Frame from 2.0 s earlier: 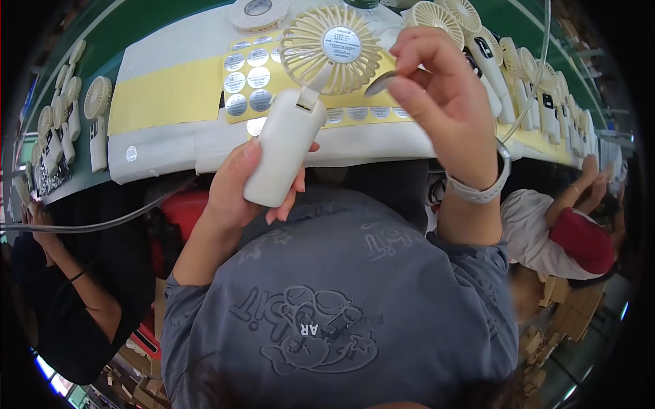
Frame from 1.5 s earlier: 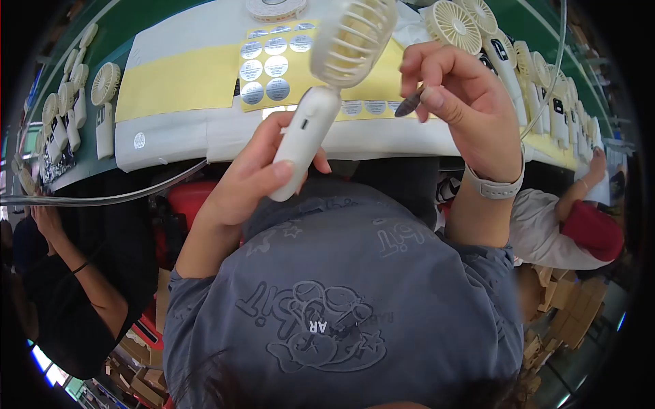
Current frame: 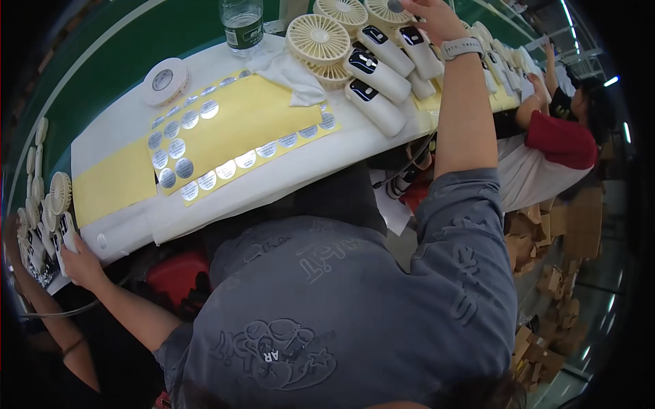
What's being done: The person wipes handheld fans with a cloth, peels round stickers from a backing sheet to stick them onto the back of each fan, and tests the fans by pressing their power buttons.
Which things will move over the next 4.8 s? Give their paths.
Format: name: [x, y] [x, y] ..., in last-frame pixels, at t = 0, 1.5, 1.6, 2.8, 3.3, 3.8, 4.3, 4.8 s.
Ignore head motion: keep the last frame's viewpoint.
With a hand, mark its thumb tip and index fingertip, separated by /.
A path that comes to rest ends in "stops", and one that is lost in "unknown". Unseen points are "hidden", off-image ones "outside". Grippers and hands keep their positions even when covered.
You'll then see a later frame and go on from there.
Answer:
cream handheld fan: [64, 220] [217, 183] [217, 183] [167, 169] [162, 176] [146, 182] [127, 182] [119, 195]
white wiping cloth: [289, 76] hidden hidden [269, 53] [317, 27] outside [367, 4] outside
clear plastic bottle with green label: [243, 20] [243, 20] [243, 20] [243, 20] [243, 20] [235, 17] outside [215, 24]
round silver sticker: [396, 5] [240, 131] [238, 132] [169, 115] [164, 124] [149, 130] [117, 129] [113, 135]
left hand: [74, 233]/[61, 244] [169, 222]/[225, 220] [170, 223]/[225, 219] [139, 223]/[185, 201] [138, 222]/[180, 202] [129, 233]/[168, 211] [115, 235]/[161, 202] [116, 247]/[161, 221]
right hand: [402, 0]/[403, 3] [249, 117]/[257, 112] [245, 118]/[256, 112] [278, 77]/[289, 76] outside outside outside outside

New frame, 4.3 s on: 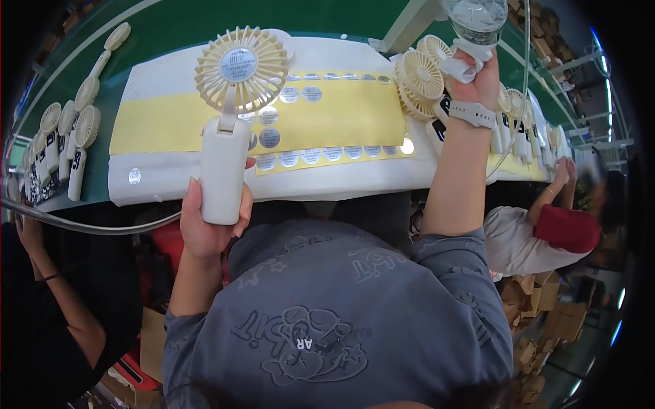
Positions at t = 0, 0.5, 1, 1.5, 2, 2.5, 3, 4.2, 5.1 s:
cream handheld fan: [228, 123] [232, 126] [289, 126] [303, 120] [291, 89] [331, 105] [345, 111] [530, 128] hidden
cream handheld fan: hidden hidden hidden hidden hidden [139, 90] [139, 90] [128, 101] [228, 91]
white wiping cloth: [466, 61] outside [303, 163] [303, 153] [359, 69] [387, 88] [380, 80] stops
clear plastic bottle with green label: [477, 15] [350, 23] [359, 27] stops
round silver sticker: [237, 65] [243, 68] [319, 75] [331, 75] [351, 63] [379, 49] hidden hidden hidden
left hand: [186, 171]/[249, 159] [184, 185]/[244, 177] [241, 170]/[286, 166] [256, 160]/[293, 159] [286, 181]/[257, 116] [259, 180]/[327, 148] [350, 215]/[304, 128] [124, 138]/[104, 144] [182, 177]/[253, 146]
right hand: [492, 40]/[481, 36] outside [303, 172]/[294, 160] [313, 167]/[309, 151] [375, 69]/[390, 55] [395, 100]/[404, 80] [348, 194]/[344, 135] [527, 133]/[532, 131] [322, 93]/[322, 87]

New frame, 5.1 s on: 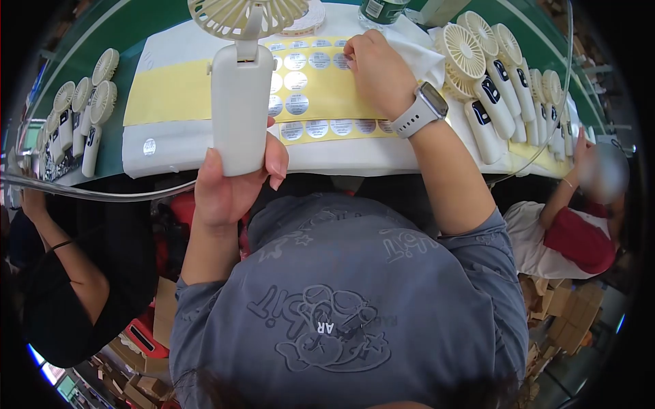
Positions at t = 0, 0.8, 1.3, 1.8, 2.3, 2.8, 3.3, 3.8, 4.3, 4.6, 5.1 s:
cream handheld fan: [246, 51] [319, 92] [335, 114] [333, 116] [352, 106] [366, 83] [416, 94] [580, 163] [543, 103] [545, 101] hidden
round silver sticker: [343, 61] [359, 97] [382, 63] [375, 64] [374, 62] [393, 42] hidden hidden hidden hidden hidden
left hand: [191, 149]/[275, 113] [248, 160]/[300, 145] [242, 180]/[312, 176] [248, 185]/[312, 174] [259, 146]/[324, 165] [322, 165]/[331, 127] [351, 158]/[330, 105] unknown
right hand: [355, 61]/[355, 54] [376, 88]/[382, 73] [411, 61]/[422, 61] [396, 66]/[411, 63] unknown

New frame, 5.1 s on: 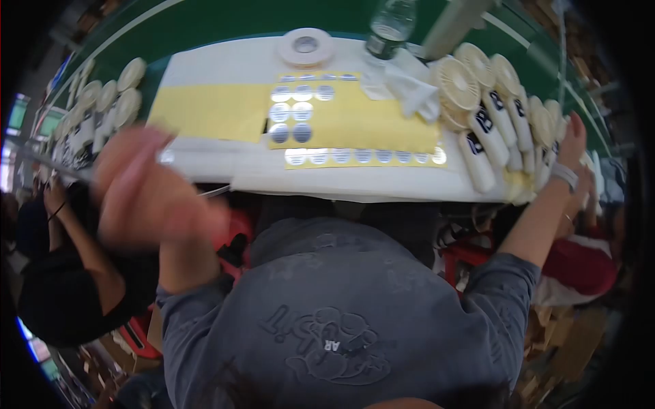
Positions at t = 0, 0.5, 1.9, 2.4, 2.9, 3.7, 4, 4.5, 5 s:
cream handheld fan: [115, 131] [116, 133] [125, 110] [194, 109] [223, 124] [261, 139] [278, 141] [337, 150] [471, 171]
round silver sticker: [324, 93] [324, 93] [324, 93] [324, 93] [324, 93] [336, 110] [357, 122] hidden hidden
left hand: [224, 227]/[139, 156] [121, 143]/[101, 148] [130, 147]/[146, 131] [176, 151]/[220, 142] [194, 164]/[240, 161] [220, 177]/[271, 183] [234, 186]/[283, 183] [315, 244]/[291, 164] [226, 141]/[211, 116]
right hand: [570, 120]/[573, 112] [560, 151]/[565, 149] [553, 101]/[556, 92] [508, 104]/[517, 83] [332, 95]/[335, 87] [336, 104]/[341, 100] [365, 124]/[365, 101] [376, 112]/[403, 60] [514, 131]/[538, 87]

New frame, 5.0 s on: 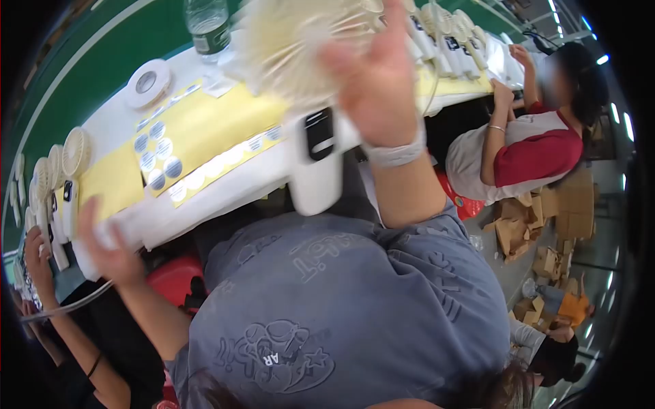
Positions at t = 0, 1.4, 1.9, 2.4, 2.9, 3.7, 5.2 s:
cream handheld fan: [315, 115] [467, 69] [195, 125] [208, 137] stops
cream handheld fan: [70, 184] [71, 185] [82, 222] [120, 177] [125, 181] [119, 192] [166, 204]
round silver sticker: hidden hidden hidden hidden hidden [202, 8] [159, 156]
left hand: [111, 216]/[92, 202] [79, 214]/[70, 221] [105, 287]/[134, 231] [128, 237]/[166, 198] [123, 236]/[168, 210] [124, 244]/[164, 215] [142, 256]/[200, 244]
right hand: [334, 40]/outside [475, 16]/outside [185, 90]/[224, 12] [244, 56]/[252, 37] [252, 47]/[256, 29] [211, 3]/outside [160, 144]/[169, 134]

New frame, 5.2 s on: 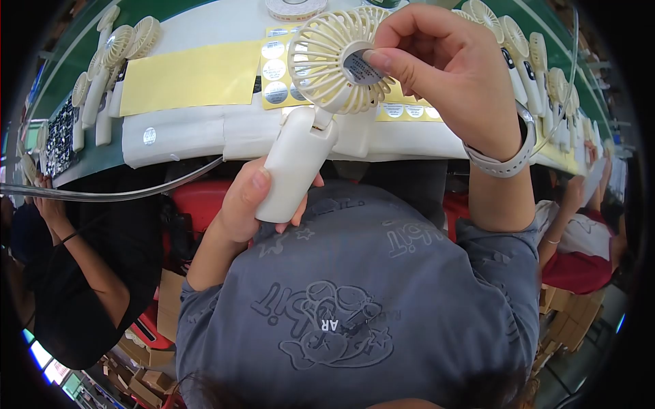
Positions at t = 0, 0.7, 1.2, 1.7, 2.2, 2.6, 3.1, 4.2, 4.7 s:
cream handheld fan: [320, 121] [319, 120] [282, 100] [270, 102] [245, 101] [252, 100] [242, 93] [310, 92] [327, 93]
white wiping cloth: hidden hidden [430, 37] [473, 13] outside outside [521, 57] [372, 90] [401, 95]
clear plastic bottle with green label: outside outside outside outside outside outside [564, 16] hidden hidden
round silver sticker: [362, 67] [357, 64] [305, 39] [291, 42] [258, 43] [265, 42] [250, 21] [309, 31] [322, 33]
left hand: [258, 164]/[314, 179] [259, 163]/[314, 177] [226, 151]/[295, 161] [215, 154]/[287, 160] [202, 158]/[269, 156] [207, 156]/[273, 153] [196, 152]/[280, 152] [306, 152]/[360, 142] [335, 160]/[370, 134]
right hand: [376, 57]/[387, 55] [368, 57]/[377, 47] [429, 34]/[435, 23] [513, 1]/outside unknown

